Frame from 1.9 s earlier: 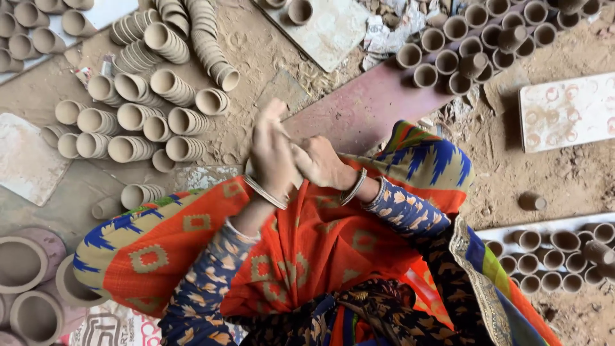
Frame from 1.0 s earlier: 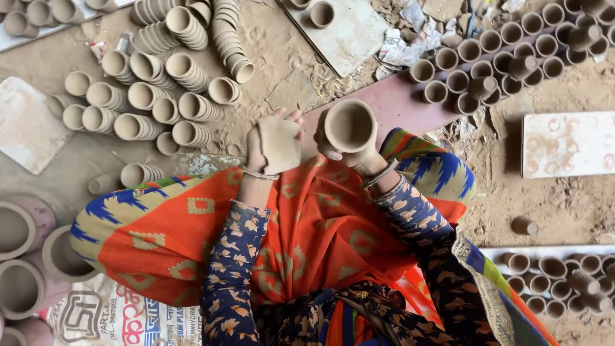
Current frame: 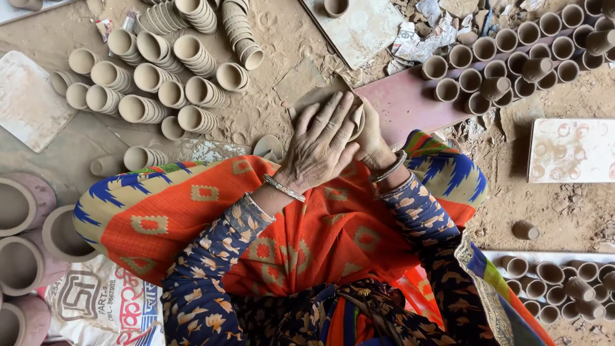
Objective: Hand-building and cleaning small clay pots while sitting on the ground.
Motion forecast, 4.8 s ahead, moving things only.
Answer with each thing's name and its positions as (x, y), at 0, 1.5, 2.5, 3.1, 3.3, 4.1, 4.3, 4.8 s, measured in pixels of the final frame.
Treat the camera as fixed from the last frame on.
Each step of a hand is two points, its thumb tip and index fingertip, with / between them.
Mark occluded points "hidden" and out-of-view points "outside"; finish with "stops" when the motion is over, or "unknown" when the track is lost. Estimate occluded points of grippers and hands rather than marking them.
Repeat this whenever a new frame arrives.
small ribbed clay pot: (355, 115) (346, 116) (350, 126) (345, 137) (334, 133) (332, 125) (329, 116) (344, 121)
dusty piece of sandpaper: (322, 101) (330, 115) (345, 132) (325, 141) (308, 113) (301, 119) (318, 121) (319, 100)
left hand: (359, 150)/(353, 110) (347, 152)/(355, 139) (342, 141)/(347, 119) (340, 149)/(347, 138) (328, 151)/(327, 139) (332, 146)/(331, 143) (329, 135)/(335, 133) (325, 142)/(327, 128)
right hand: (360, 96)/(333, 98) (352, 112)/(346, 99) (354, 114)/(346, 104) (349, 119)/(335, 118) (342, 111)/(329, 120) (334, 114)/(328, 112) (340, 99)/(322, 113) (348, 103)/(334, 107)

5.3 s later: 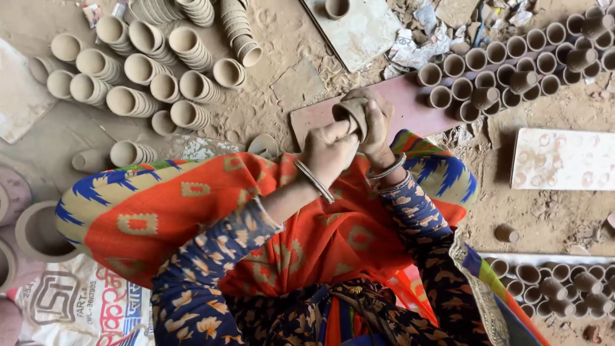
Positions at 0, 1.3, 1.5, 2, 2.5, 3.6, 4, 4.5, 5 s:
small ribbed clay pot: (352, 117) (354, 122) (332, 125) (314, 132) (375, 112) (353, 124) (369, 115) (352, 112) (349, 120)
dusty piece of sandpaper: (341, 127) (315, 132) (314, 127) (309, 113) (350, 143) (326, 114) (353, 126) (346, 126) (328, 112)
left hand: (350, 137)/(353, 134) (331, 143)/(334, 139) (327, 139)/(334, 135) (321, 140)/(326, 133) (342, 134)/(353, 123) (349, 146)/(355, 126) (359, 144)/(367, 132) (351, 145)/(360, 129) (339, 147)/(347, 135)
right hand: (368, 102)/(350, 97) (365, 107)/(345, 106) (338, 99)/(327, 124) (321, 119)/(318, 121) (367, 111)/(367, 105) (364, 97)/(345, 107) (383, 104)/(364, 92) (362, 94)/(345, 102) (366, 91)/(341, 107)

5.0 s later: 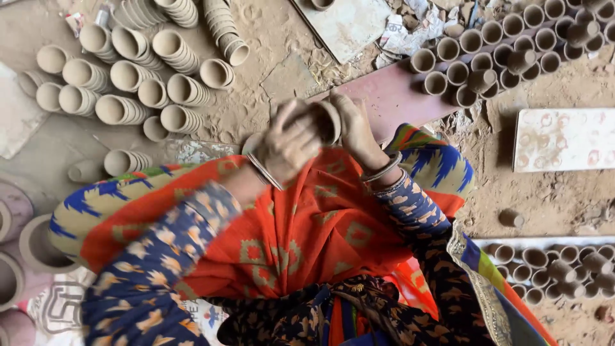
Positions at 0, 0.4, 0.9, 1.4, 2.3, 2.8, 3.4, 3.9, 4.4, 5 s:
small ribbed clay pot: (326, 122) (323, 118) (314, 133) (318, 117) (292, 128) (300, 121) (298, 130) (356, 102) (379, 51) (305, 99)
dusty piece of sandpaper: (304, 115) (323, 134) (295, 130) (301, 141) (275, 120) (309, 134) (277, 116) (272, 110) (228, 106) (290, 92)
left hand: (318, 150)/(326, 137) (333, 142)/(335, 127) (308, 144)/(314, 133) (308, 139)/(307, 135) (292, 148)/(303, 137) (319, 142)/(319, 121) (287, 143)/(300, 132) (280, 121)/(284, 90) (224, 102)/(235, 92) (274, 95)/(288, 84)
right hand: (340, 92)/(317, 108) (338, 95)/(314, 108) (321, 105)/(309, 117) (327, 104)/(312, 102) (298, 104)/(287, 114) (302, 97)/(292, 109) (305, 101)/(292, 111) (368, 68)/(340, 85) (359, 60)/(369, 39) (318, 103)/(309, 86)

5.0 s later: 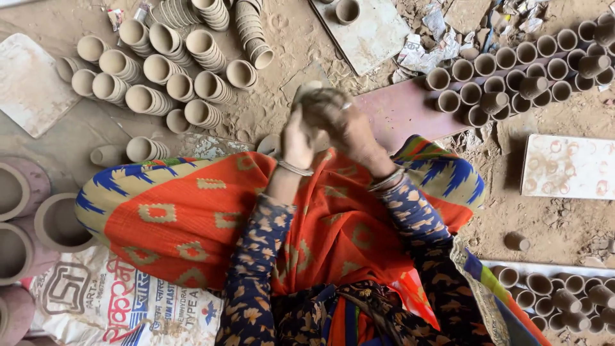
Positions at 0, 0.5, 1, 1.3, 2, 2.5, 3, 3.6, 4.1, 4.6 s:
small ribbed clay pot: (322, 109) (371, 90) (371, 111) (367, 111) (362, 105) (349, 94) (331, 113) (323, 111) (331, 105) (321, 102)
dusty piece of sandpaper: (307, 104) (280, 109) (288, 120) (295, 117) (312, 118) (302, 116) (297, 114) (291, 110) (294, 114) (291, 125)
left hand: (291, 106)/(305, 96) (272, 112)/(282, 97) (279, 122)/(281, 107) (294, 127)/(291, 107) (317, 134)/(317, 100) (303, 130)/(302, 112) (301, 124)/(299, 103) (293, 122)/(294, 101) (291, 124)/(294, 109) (294, 123)/(291, 98)
right hand: (334, 114)/(327, 97) (385, 85)/(365, 75) (388, 80)/(355, 92) (380, 81)/(347, 96) (378, 88)/(351, 86) (382, 76)/(343, 69) (358, 89)/(320, 103) (349, 94)/(325, 96) (349, 102)/(332, 89) (328, 123)/(323, 112)

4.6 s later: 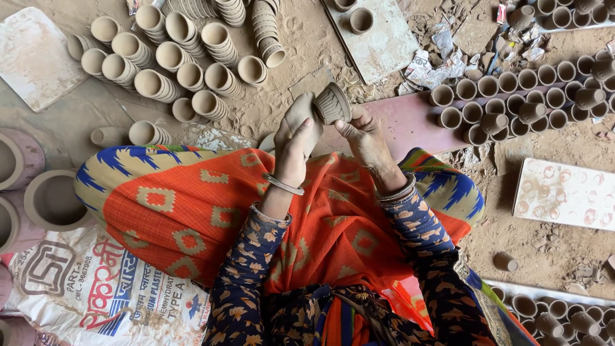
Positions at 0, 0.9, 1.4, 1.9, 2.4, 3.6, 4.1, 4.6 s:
small ribbed clay pot: (332, 104) (329, 108) (328, 113) (324, 111) (320, 116) (348, 105) (347, 107) (338, 107)
dusty piece of sandpaper: (303, 122) (305, 116) (306, 119) (292, 110) (293, 116) (335, 120) (332, 109) (322, 84)
left hand: (306, 121)/(304, 96) (316, 121)/(313, 95) (322, 122)/(313, 92) (305, 115)/(297, 84) (315, 123)/(297, 84) (343, 118)/(332, 83) (341, 109)/(332, 77) (333, 92)/(323, 59)
right hand: (337, 125)/(334, 114) (333, 124)/(328, 116) (330, 126)/(325, 118) (335, 122)/(328, 114) (326, 131)/(321, 121) (342, 118)/(340, 116) (342, 119)/(340, 112) (338, 121)/(337, 122)

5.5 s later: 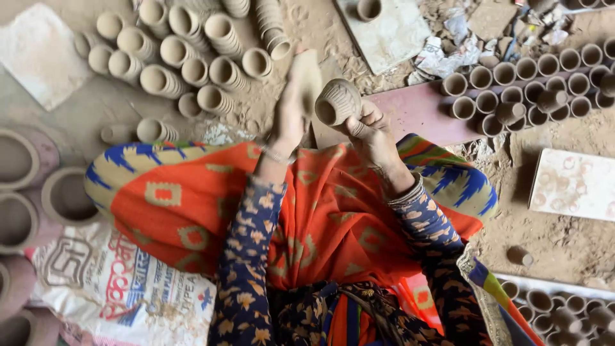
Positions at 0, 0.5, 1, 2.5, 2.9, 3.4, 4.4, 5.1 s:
small ribbed clay pot: (337, 103) (348, 97) (354, 97) (347, 96) (342, 101) (345, 101) (337, 101) (349, 99)
dusty piece of sandpaper: (307, 82) (338, 129) (338, 114) (316, 114) (326, 99) (334, 111) (289, 99) (333, 119)
left hand: (294, 71)/(303, 46) (350, 127)/(342, 95) (349, 118)/(344, 93) (346, 125)/(344, 97) (336, 106)/(335, 84) (341, 111)/(340, 89) (288, 105)/(291, 79) (345, 122)/(338, 93)
right hand: (346, 115)/(341, 101) (355, 110)/(347, 96) (358, 107)/(352, 97) (350, 109)/(344, 103) (348, 109)/(340, 104) (350, 110)/(343, 110) (360, 103)/(342, 91) (355, 108)/(347, 102)

